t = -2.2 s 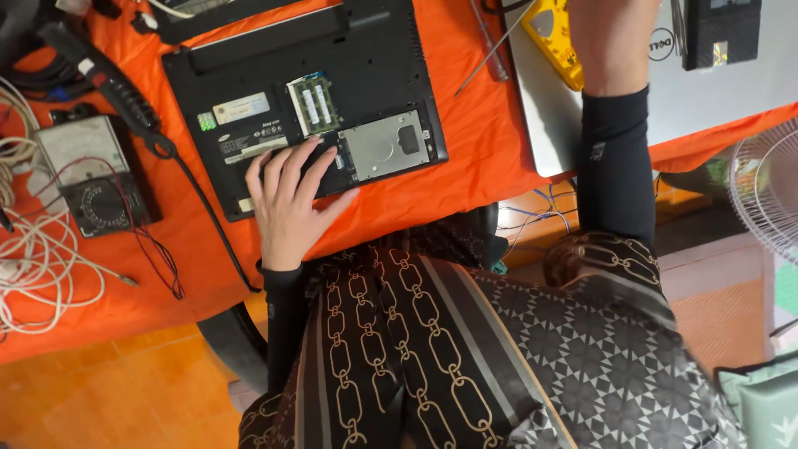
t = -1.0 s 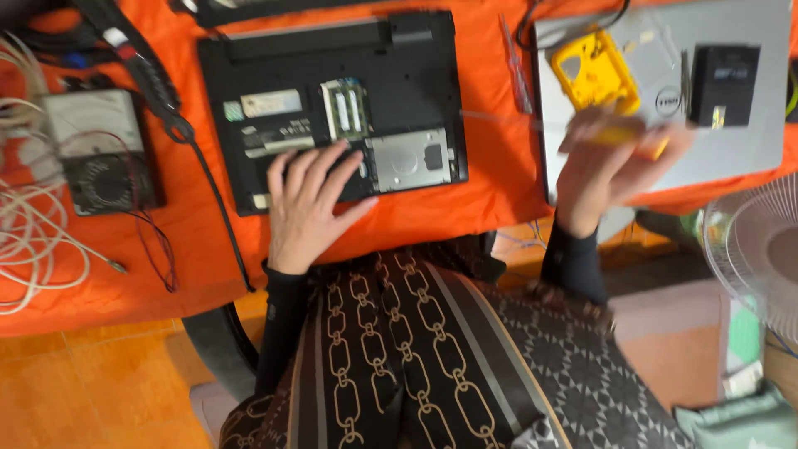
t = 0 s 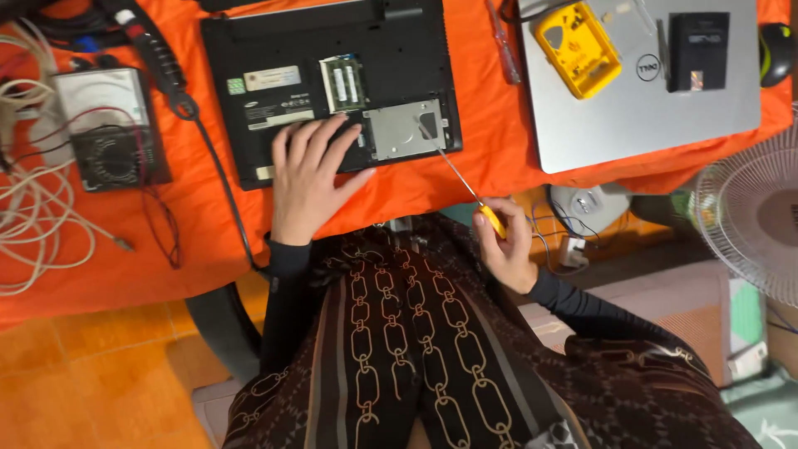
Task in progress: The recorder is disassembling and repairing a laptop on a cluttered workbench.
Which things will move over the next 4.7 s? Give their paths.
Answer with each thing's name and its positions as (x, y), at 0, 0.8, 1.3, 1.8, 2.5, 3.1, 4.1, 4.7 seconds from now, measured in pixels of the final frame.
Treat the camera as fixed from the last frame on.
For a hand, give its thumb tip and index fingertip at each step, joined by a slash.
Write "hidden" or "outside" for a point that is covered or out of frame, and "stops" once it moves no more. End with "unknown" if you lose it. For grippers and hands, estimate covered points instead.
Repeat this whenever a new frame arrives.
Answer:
long screwdriver with yellow and red handle: (475, 197) (464, 196) (453, 198) (452, 197) (449, 193) (451, 193) (479, 184) (484, 184)
right hand: (476, 219)/(487, 209) (463, 226)/(466, 206) (446, 244)/(457, 201) (440, 247)/(453, 201) (440, 242)/(451, 197) (440, 242)/(449, 202) (477, 216)/(484, 189) (485, 216)/(489, 192)

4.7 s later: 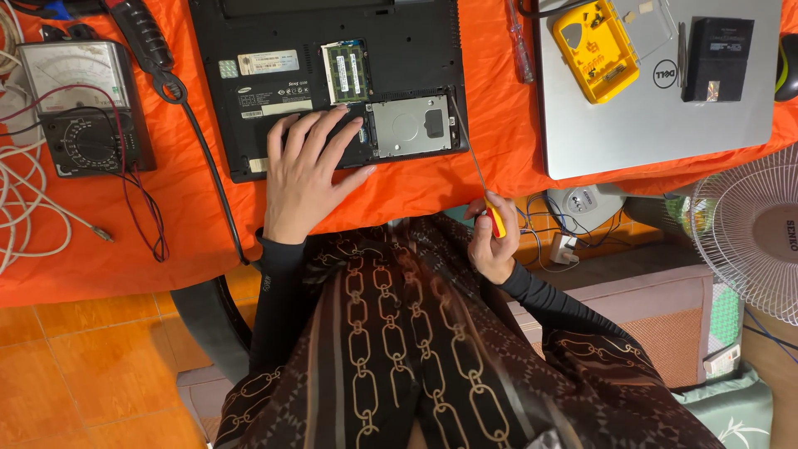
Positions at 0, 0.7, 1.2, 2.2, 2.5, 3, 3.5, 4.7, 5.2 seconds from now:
long screwdriver with yellow and red handle: (484, 185) (486, 187) (535, 154) (517, 168) (516, 166) stops
right hand: (483, 218)/(488, 193) (487, 218)/(493, 193) (560, 188)/(549, 170) (533, 203)/(530, 184) (534, 201)/(530, 183) (532, 197)/(529, 178) (542, 192)/(534, 175) stops

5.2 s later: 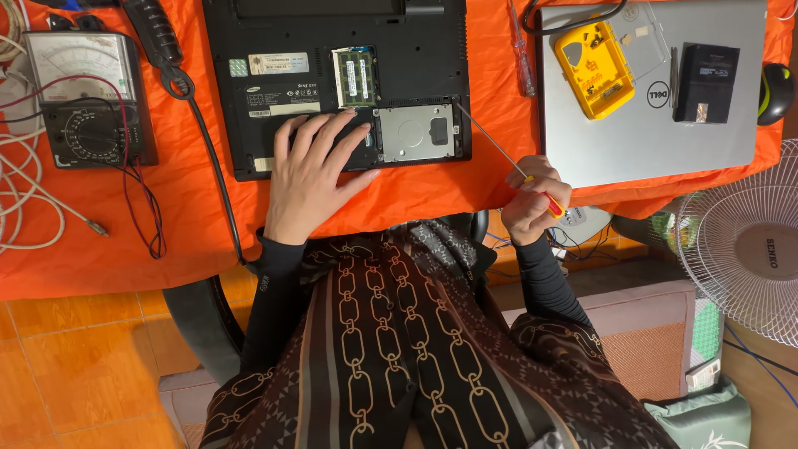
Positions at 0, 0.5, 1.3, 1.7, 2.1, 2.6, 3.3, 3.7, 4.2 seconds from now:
long screwdriver with yellow and red handle: (520, 168) (520, 168) (522, 172) (521, 172) (522, 172) (522, 168) (537, 107) (524, 101) (501, 31)
right hand: (540, 198)/(531, 184) (543, 198)/(533, 183) (543, 199)/(533, 186) (543, 198)/(533, 185) (542, 198)/(532, 186) (544, 194)/(533, 182) (567, 97)/(552, 110) (549, 85)/(538, 100) outside

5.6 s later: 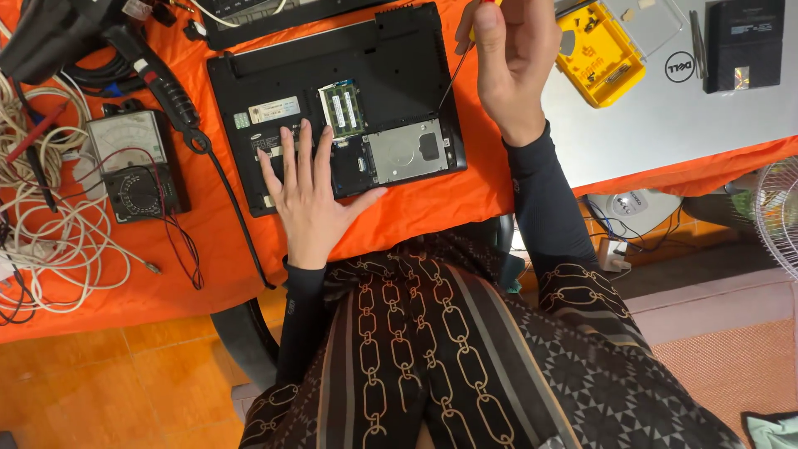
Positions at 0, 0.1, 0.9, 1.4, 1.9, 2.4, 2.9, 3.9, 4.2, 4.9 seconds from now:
long screwdriver with yellow and red handle: (465, 52) (468, 50) (474, 51) (470, 48) (446, 74) (423, 87) (435, 81) (427, 79) (430, 81) (430, 70)
left hand: (382, 187)/(323, 132) (380, 185)/(318, 130) (373, 183)/(319, 134) (371, 182)/(318, 131) (368, 186)/(316, 134) stops
right hand: (483, 17)/outside (485, 16)/outside (500, 20)/outside (488, 31)/outside (443, 67)/(444, 31) (423, 80)/(414, 62) (431, 69)/(428, 50) (432, 64)/(427, 40) (437, 57)/(433, 35) (436, 55)/(436, 25)

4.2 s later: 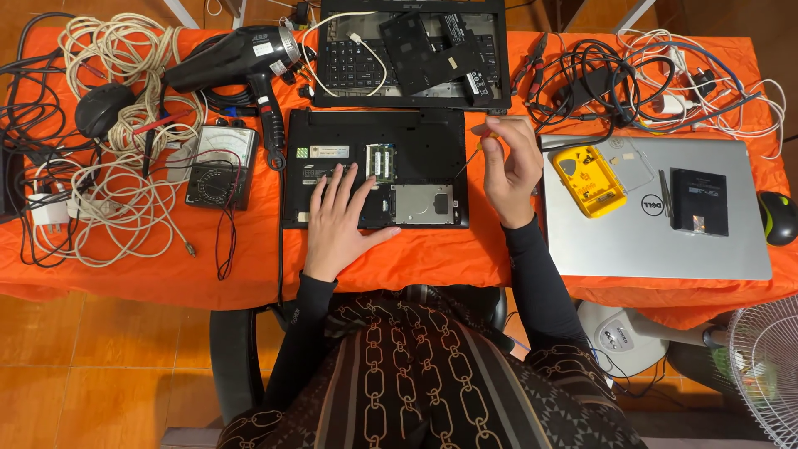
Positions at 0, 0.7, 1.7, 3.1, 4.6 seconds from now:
right hand: (486, 136)/(488, 119) (486, 134)/(490, 114) (485, 138)/(492, 122) (472, 146)/(469, 131) (488, 131)/(497, 115)

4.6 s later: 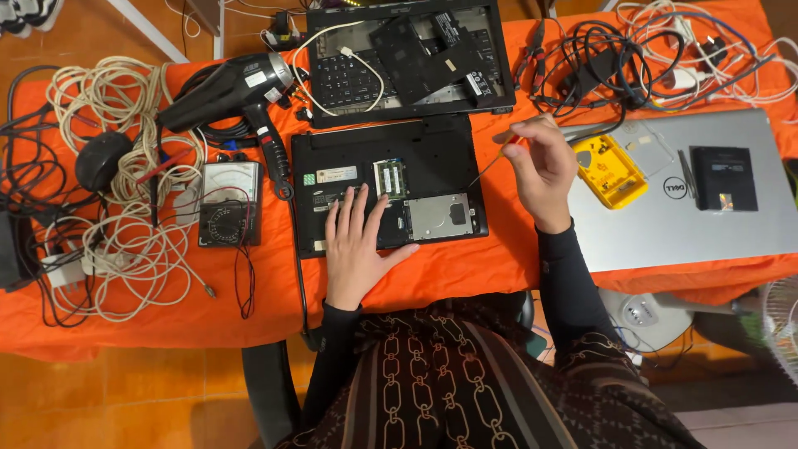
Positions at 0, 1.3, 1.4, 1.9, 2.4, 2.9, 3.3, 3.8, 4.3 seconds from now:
long screwdriver with yellow and red handle: (499, 155) (497, 165) (493, 166) (495, 158) (494, 165) (500, 162) (498, 160) (472, 163) (483, 157)
left hand: (416, 246)/(382, 198) (416, 245)/(385, 200) (416, 244)/(384, 198) (417, 241)/(386, 197) (421, 242)/(390, 198) (421, 241)/(390, 196) (421, 239)/(389, 194) (479, 277)/(473, 234) (477, 284)/(474, 240)
right hand: (504, 148)/(513, 131) (500, 164)/(509, 142) (493, 164)/(506, 146) (500, 157)/(505, 134) (487, 164)/(495, 144) (494, 163)/(500, 139) (493, 158)/(502, 137) (472, 157)/(480, 140) (487, 153)/(498, 129)

